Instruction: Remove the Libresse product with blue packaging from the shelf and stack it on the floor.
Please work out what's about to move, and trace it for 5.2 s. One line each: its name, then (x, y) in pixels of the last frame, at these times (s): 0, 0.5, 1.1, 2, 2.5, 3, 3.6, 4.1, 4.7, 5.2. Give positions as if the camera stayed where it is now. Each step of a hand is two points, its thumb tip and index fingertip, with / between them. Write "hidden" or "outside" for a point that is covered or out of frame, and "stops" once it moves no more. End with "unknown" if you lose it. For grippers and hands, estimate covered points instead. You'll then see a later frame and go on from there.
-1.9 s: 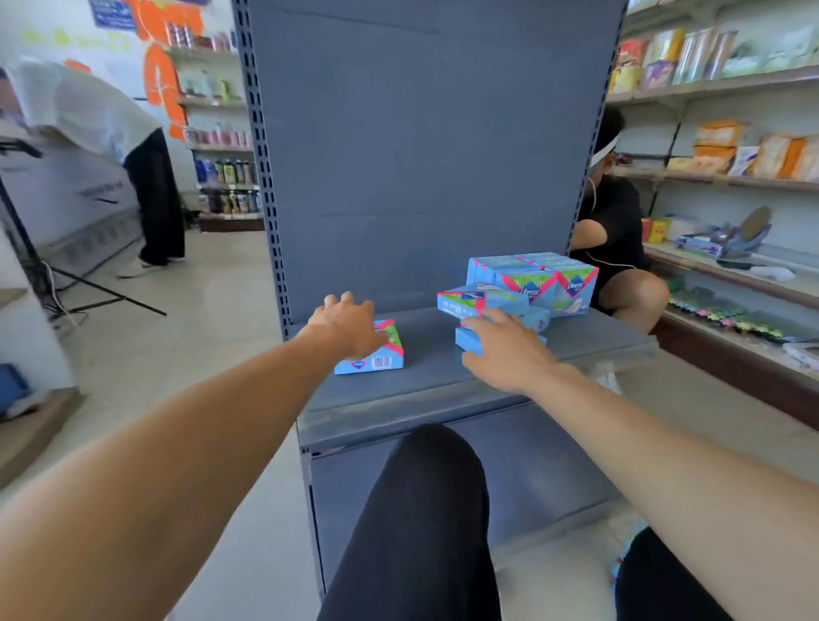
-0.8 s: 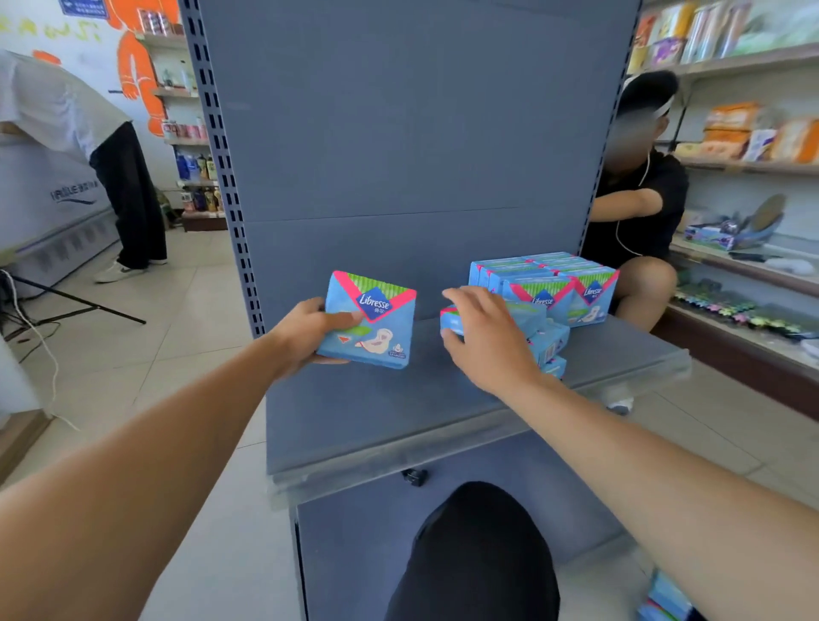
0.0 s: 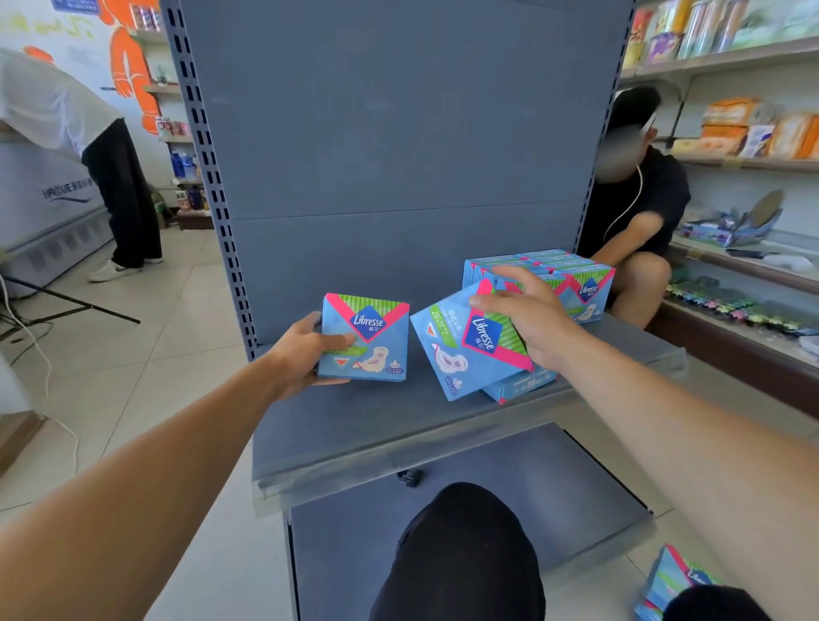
blue Libresse pack: (365, 338) (392, 331) (425, 304) hidden hidden hidden outside stops
blue Libresse pack: (470, 342) (448, 361) (478, 313) outside outside outside outside stops
pair of blue Libresse packs: (522, 382) (522, 382) (522, 382) (522, 382) (522, 382) (522, 382) (522, 382) (522, 382) (522, 382) (515, 346)
left hand: (358, 339)/(349, 327) (410, 329)/(409, 326) (457, 313)/(459, 307) (661, 620)/outside outside outside/(606, 613) outside/(686, 574) (667, 481)/(685, 418) (485, 378)/(494, 309) (515, 405)/(510, 320)
right hand: (468, 303)/(484, 274) (428, 305)/(429, 305) (510, 314)/(548, 271) outside outside outside outside/(731, 610) (756, 502)/(748, 441) (567, 376)/(572, 326) (521, 383)/(542, 316)

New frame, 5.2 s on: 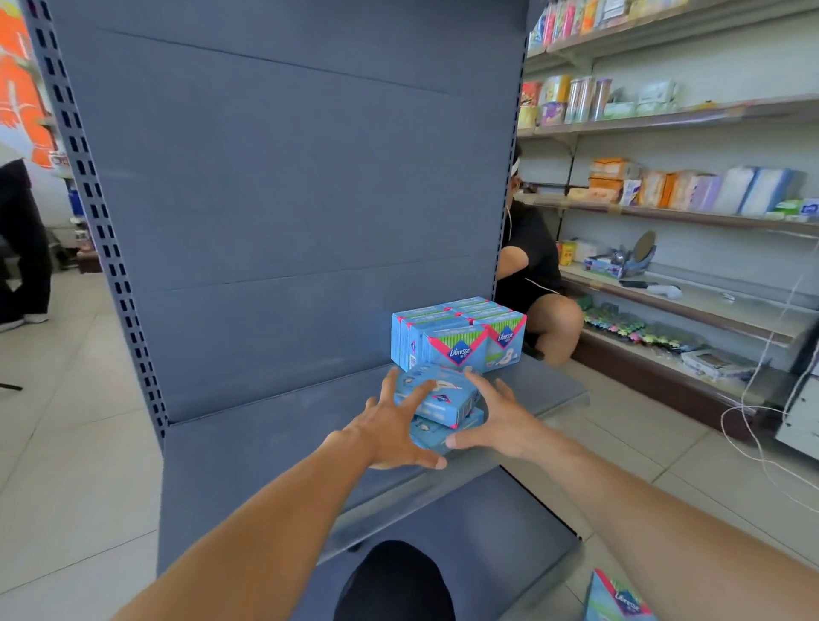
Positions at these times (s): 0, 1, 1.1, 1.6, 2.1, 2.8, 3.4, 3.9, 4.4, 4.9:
pair of blue Libresse packs: (439, 407) (469, 388) (492, 393) (635, 417) (726, 520) outside outside outside stops
left hand: (443, 468)/(434, 380) (460, 358)/(457, 364) (479, 355)/(480, 363) (616, 409)/(594, 403) (705, 502)/(676, 478) outside outside outside/(597, 590) (554, 506)/(551, 439) (429, 417)/(420, 358)
right hand: (447, 444)/(463, 372) (481, 423)/(495, 374) (508, 418)/(523, 386) (668, 414)/(666, 406) (754, 533)/(756, 514) outside outside outside (620, 500)/(623, 468) (527, 405)/(535, 368)

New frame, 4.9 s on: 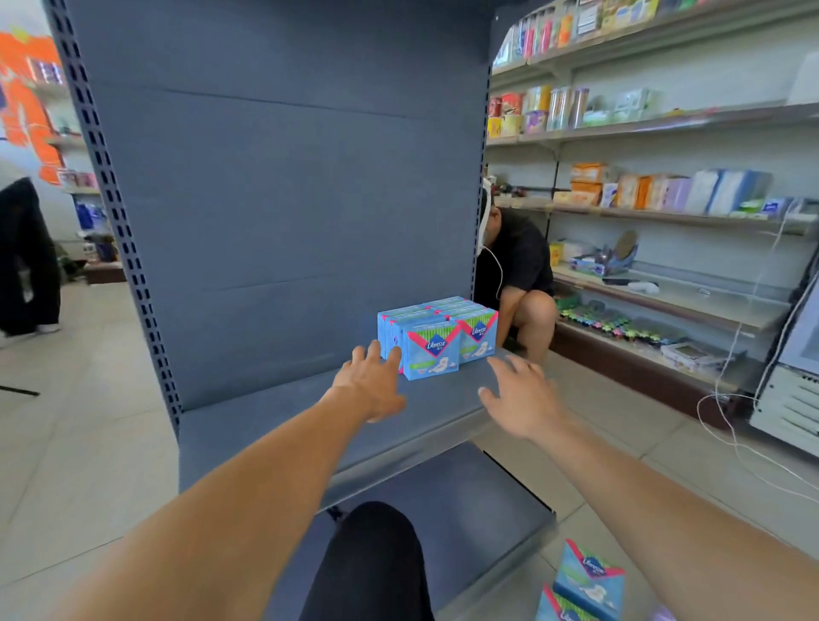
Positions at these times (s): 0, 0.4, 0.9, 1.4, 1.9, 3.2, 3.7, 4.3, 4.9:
blue Libresse pack: (433, 350) (433, 350) (434, 350) (419, 357) (465, 376) hidden hidden hidden outside
blue Libresse pack: (477, 335) (477, 335) (476, 334) (497, 335) (515, 371) outside outside outside outside
left hand: (400, 395)/(394, 348) (427, 354)/(421, 313) (428, 340)/(423, 324) (420, 345)/(407, 335) (469, 341)/(476, 352) outside outside outside (592, 600)/(602, 553)
right hand: (481, 383)/(491, 353) (493, 351)/(505, 338) (471, 335)/(484, 323) (496, 319)/(501, 326) (522, 355)/(519, 358) outside outside outside outside/(668, 603)

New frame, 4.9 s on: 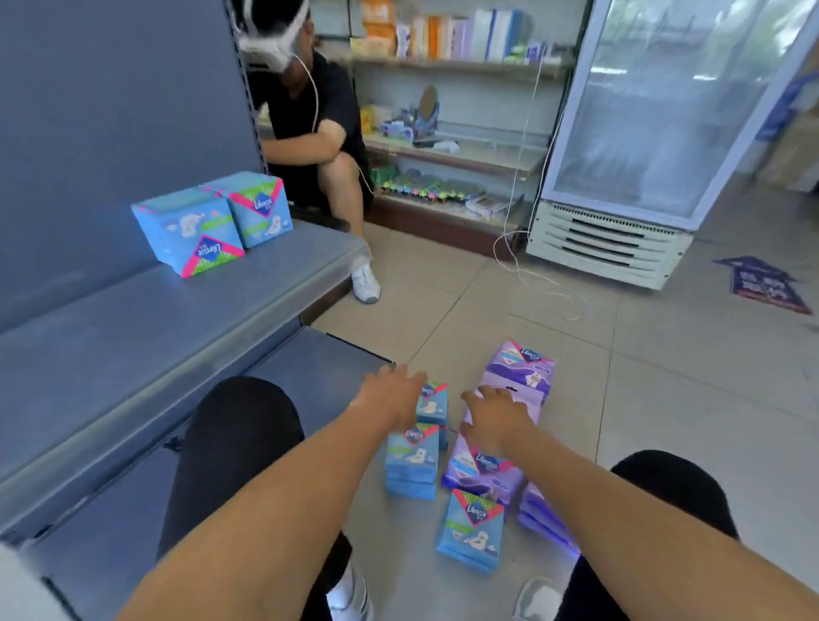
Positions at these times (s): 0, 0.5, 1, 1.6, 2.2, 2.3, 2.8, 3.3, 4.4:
blue Libresse pack: (202, 238) (202, 238) (202, 238) (206, 238) (187, 237) (185, 222) (218, 224) hidden hidden
blue Libresse pack: (262, 213) (262, 213) (262, 213) (260, 210) (267, 215) (271, 216) (264, 193) (292, 209) (483, 481)
left hand: (412, 413)/(417, 377) (182, 278)/(187, 232) (169, 239)/(157, 197) (184, 212)/(168, 198) (161, 220)/(142, 214) (157, 213)/(135, 216) (272, 247)/(228, 227) (261, 178)/(243, 172) (467, 479)/(456, 458)
right hand: (460, 422)/(464, 392) (314, 238)/(325, 223) (275, 213)/(287, 208) (261, 216)/(263, 176) (272, 213)/(286, 200) (276, 208)/(287, 201) (256, 165)/(275, 184) (293, 183)/(312, 181) (490, 485)/(495, 473)

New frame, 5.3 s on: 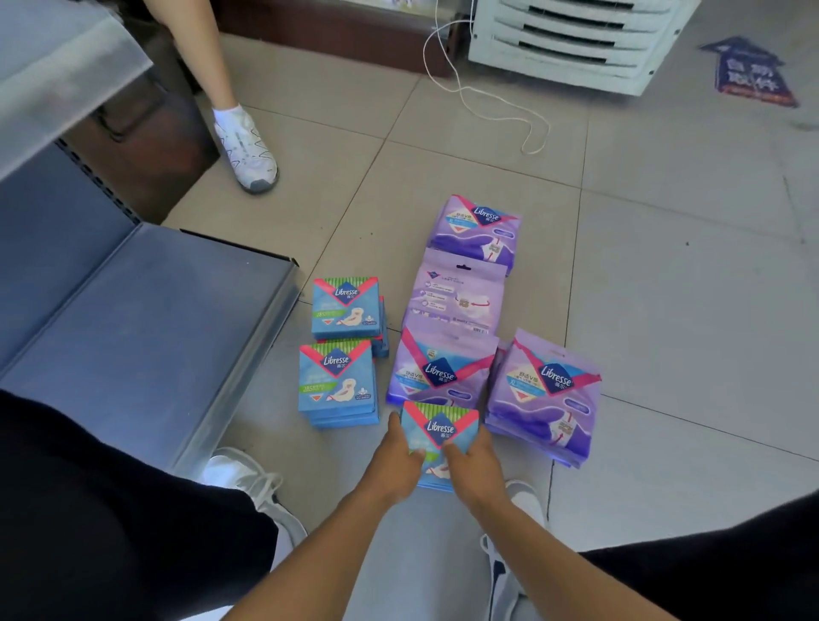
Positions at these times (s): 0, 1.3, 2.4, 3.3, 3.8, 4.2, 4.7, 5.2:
right hand: (444, 440)/(461, 421) outside unknown

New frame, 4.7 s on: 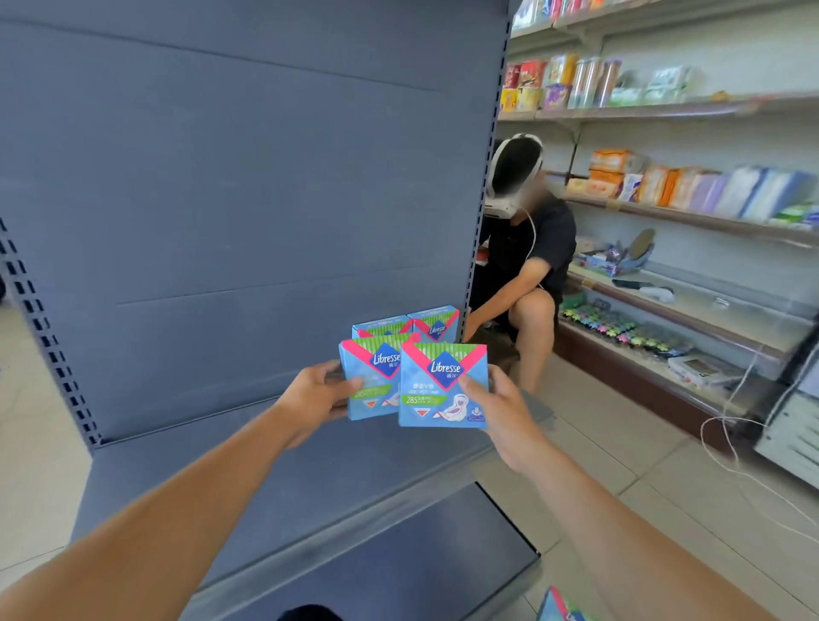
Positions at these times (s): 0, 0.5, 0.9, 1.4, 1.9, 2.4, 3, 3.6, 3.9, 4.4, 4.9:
blue Libresse pack: (443, 384) (500, 454) outside outside outside outside outside hidden hidden hidden hidden
blue Libresse pack: (381, 329) (381, 329) (381, 329) (381, 329) (381, 329) (381, 329) (381, 329) (381, 329) (381, 329) (381, 329) (393, 351)
left hand: (363, 384)/(368, 372) (481, 420)/(448, 377) (547, 612)/(533, 541) outside outside outside outside (390, 488)/(416, 422) (331, 415)/(355, 353) (364, 371)/(376, 319) (378, 348)/(367, 330)
right hand: (456, 379)/(460, 377) (522, 443)/(552, 407) outside/(670, 578) outside outside outside outside (505, 541)/(505, 492) (462, 439)/(472, 394) (438, 364)/(449, 339) (436, 341)/(458, 323)

